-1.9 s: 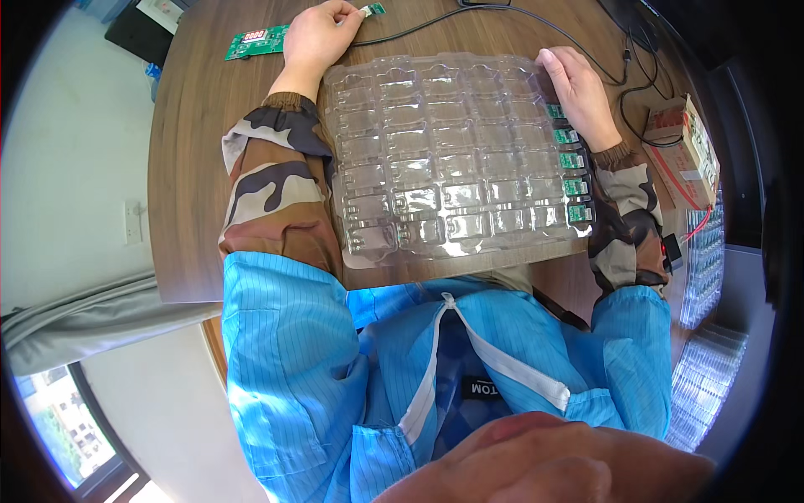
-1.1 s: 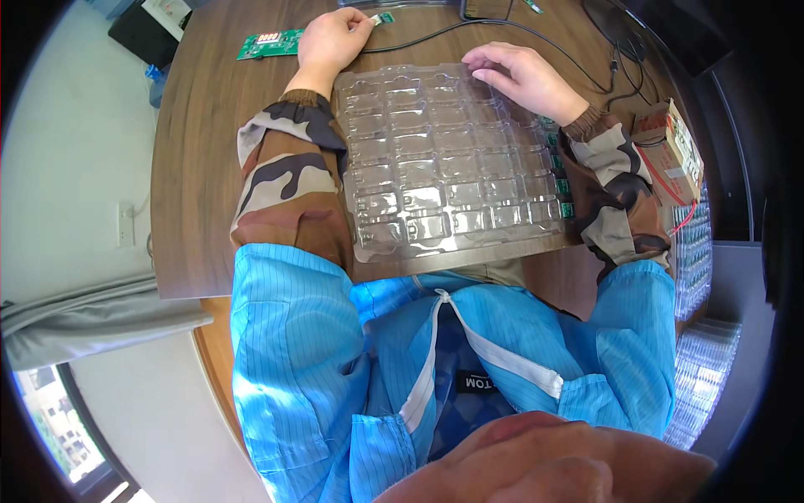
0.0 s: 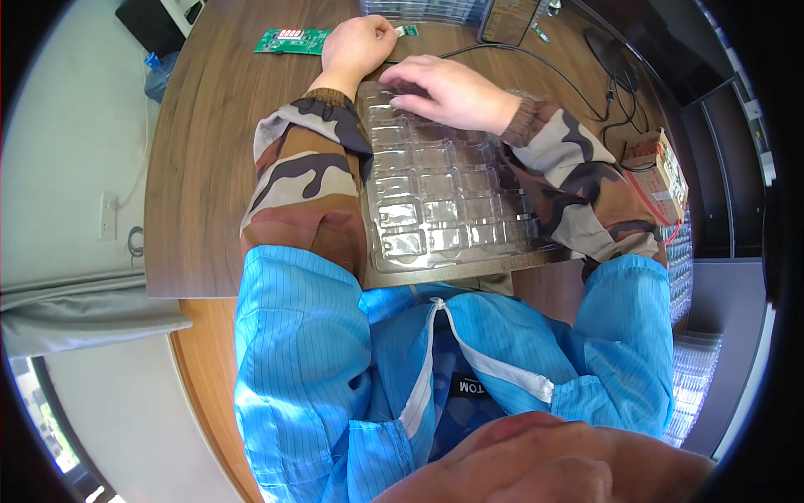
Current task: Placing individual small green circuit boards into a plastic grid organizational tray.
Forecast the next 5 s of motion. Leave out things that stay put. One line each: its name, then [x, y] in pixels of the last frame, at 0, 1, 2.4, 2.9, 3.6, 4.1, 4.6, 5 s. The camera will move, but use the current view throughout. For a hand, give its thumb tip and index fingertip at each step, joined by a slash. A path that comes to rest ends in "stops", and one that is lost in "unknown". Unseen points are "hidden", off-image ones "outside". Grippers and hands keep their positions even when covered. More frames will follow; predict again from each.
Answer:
small green circuit board: [408, 30] [407, 39] [404, 40] [417, 38] [407, 34] [500, 68] [511, 78] [511, 78]
right hand: [400, 102]/[387, 79] [511, 71]/[509, 65] [639, 263]/[641, 247] [445, 44]/[446, 36] [422, 27]/[422, 23] [499, 69]/[507, 69] [559, 137]/[556, 135] [551, 149]/[547, 131]

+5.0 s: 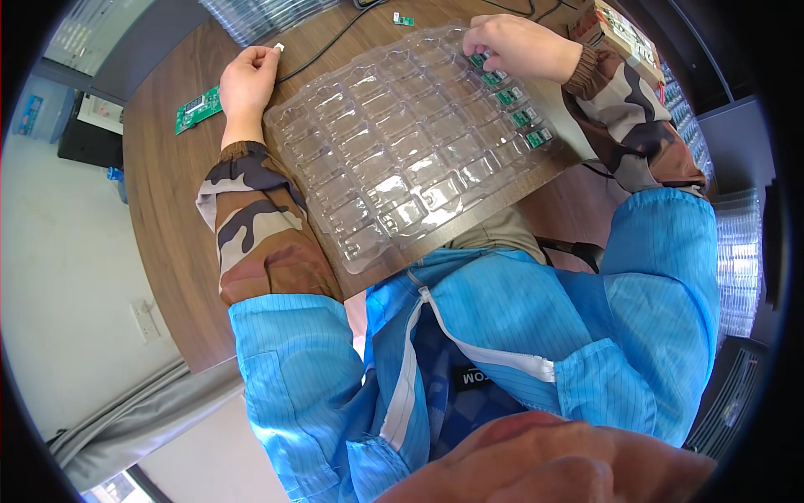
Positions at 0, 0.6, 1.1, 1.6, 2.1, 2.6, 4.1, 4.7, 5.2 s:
small green circuit board: [477, 58] [318, 23] [286, 26] [285, 31] [288, 36] [285, 44] [282, 49] stops
right hand: [489, 68]/[475, 51] [320, 18]/[315, 19] [288, 21]/[288, 22] [284, 29]/[286, 24] [476, 44]/[472, 36] [629, 132]/[631, 115] [635, 147]/[627, 127] [632, 143]/[626, 122] outside

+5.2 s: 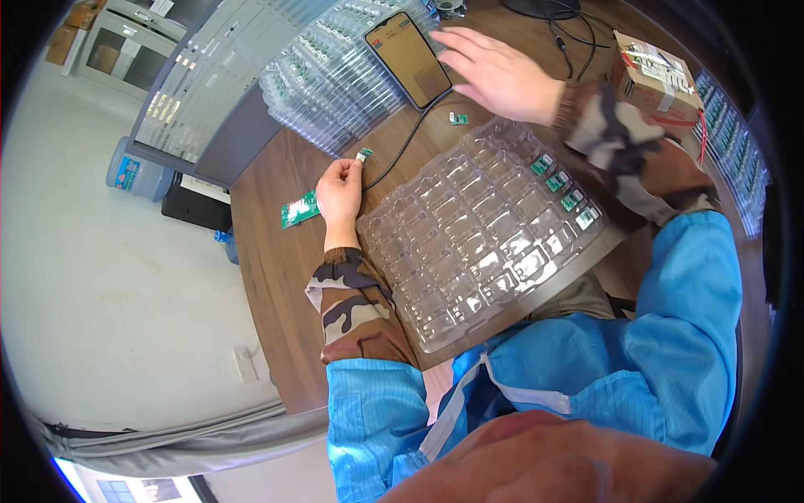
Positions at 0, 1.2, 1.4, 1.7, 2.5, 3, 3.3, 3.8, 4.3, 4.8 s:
small green circuit board: [459, 118] hidden hidden [702, 155] [748, 163] hidden hidden hidden hidden hidden
small green circuit board: [364, 153] [351, 160] [350, 158] [341, 162] [337, 165] [337, 164] [337, 164] [342, 162] [340, 169] [358, 151]
white test connector plug: [359, 160] [346, 165] [346, 163] [338, 167] [334, 169] [333, 169] [334, 170] [338, 167] [336, 175] [353, 157]
left hand: [357, 162]/[353, 167] [344, 168]/[341, 173] [344, 165]/[343, 170] [337, 167]/[335, 175] [332, 169]/[333, 174] [333, 170]/[333, 177] [333, 169]/[334, 177] [336, 167]/[336, 174] [336, 176]/[333, 178] [351, 160]/[347, 162]
right hand: [459, 85]/[448, 54] [438, 123]/[438, 117] [520, 173]/[525, 162] [706, 165]/[698, 154] unknown

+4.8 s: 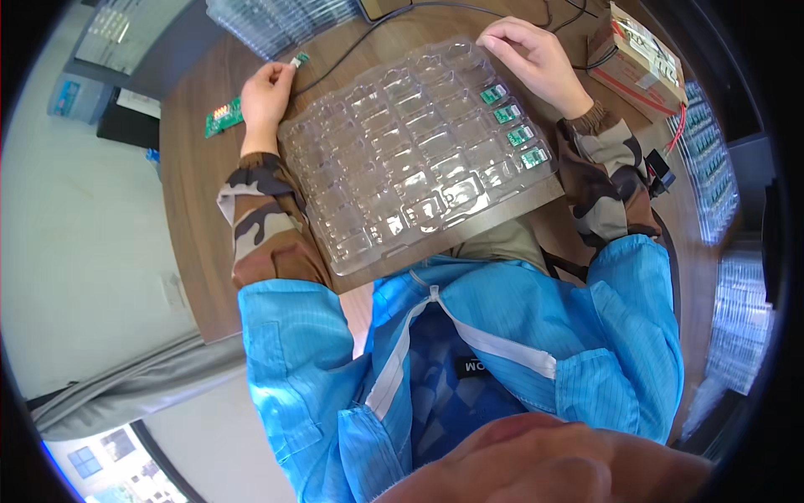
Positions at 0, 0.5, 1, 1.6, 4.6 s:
right hand: [492, 44]/[489, 43] [504, 97]/[497, 88] stops

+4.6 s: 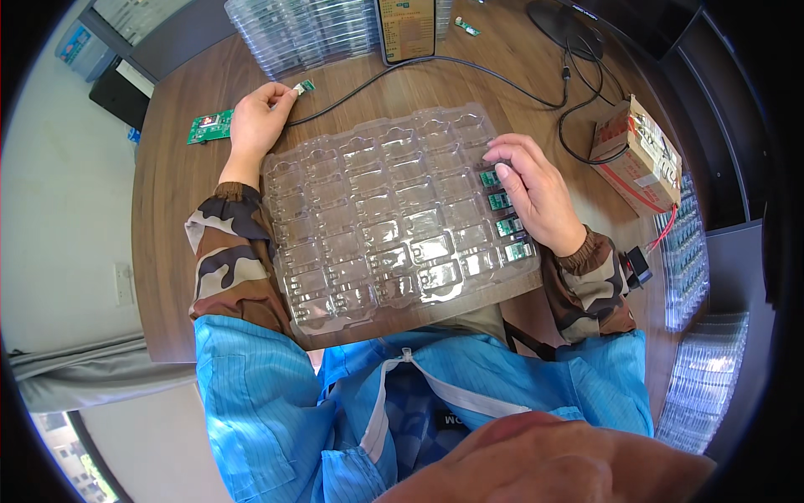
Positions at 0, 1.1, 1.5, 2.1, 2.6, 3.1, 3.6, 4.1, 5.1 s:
small green circuit board: [304, 87] [306, 84] [305, 88] [304, 89] [301, 88] [306, 86] [311, 83] [313, 76] [419, 92]
white test connector plug: [297, 91] [296, 89] [296, 92] [294, 93] [290, 93] [298, 90] [310, 84] [315, 78] [304, 84]
left hand: [294, 93]/[287, 96] [296, 92]/[289, 94] [293, 93]/[286, 96] [289, 95]/[284, 98] [286, 95]/[281, 98] [295, 92]/[290, 94] [306, 85]/[303, 88] [312, 81]/[307, 84] [298, 87]/[294, 88]

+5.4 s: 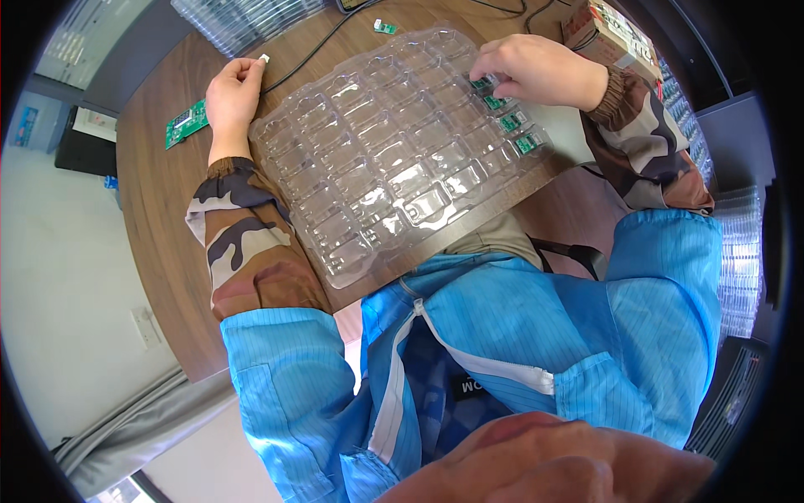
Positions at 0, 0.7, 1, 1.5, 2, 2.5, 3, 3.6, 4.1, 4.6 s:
small green circuit board: [482, 84] [453, 40] [291, 23] [272, 29] [267, 36] [273, 37] [268, 42] [271, 52] stops
white test connector plug: [264, 59] [271, 54] [267, 49] [264, 42] [266, 42] [270, 45] [263, 50] [263, 60] stops
right hand: [501, 88]/[480, 74] [453, 42]/[436, 36] [295, 13]/[294, 18] [279, 19]/[277, 24] [270, 30]/[271, 30] [273, 37]/[274, 31] [535, 58]/[533, 45] [635, 144]/[629, 128] [633, 148]/[630, 137] [632, 148]/[630, 138]

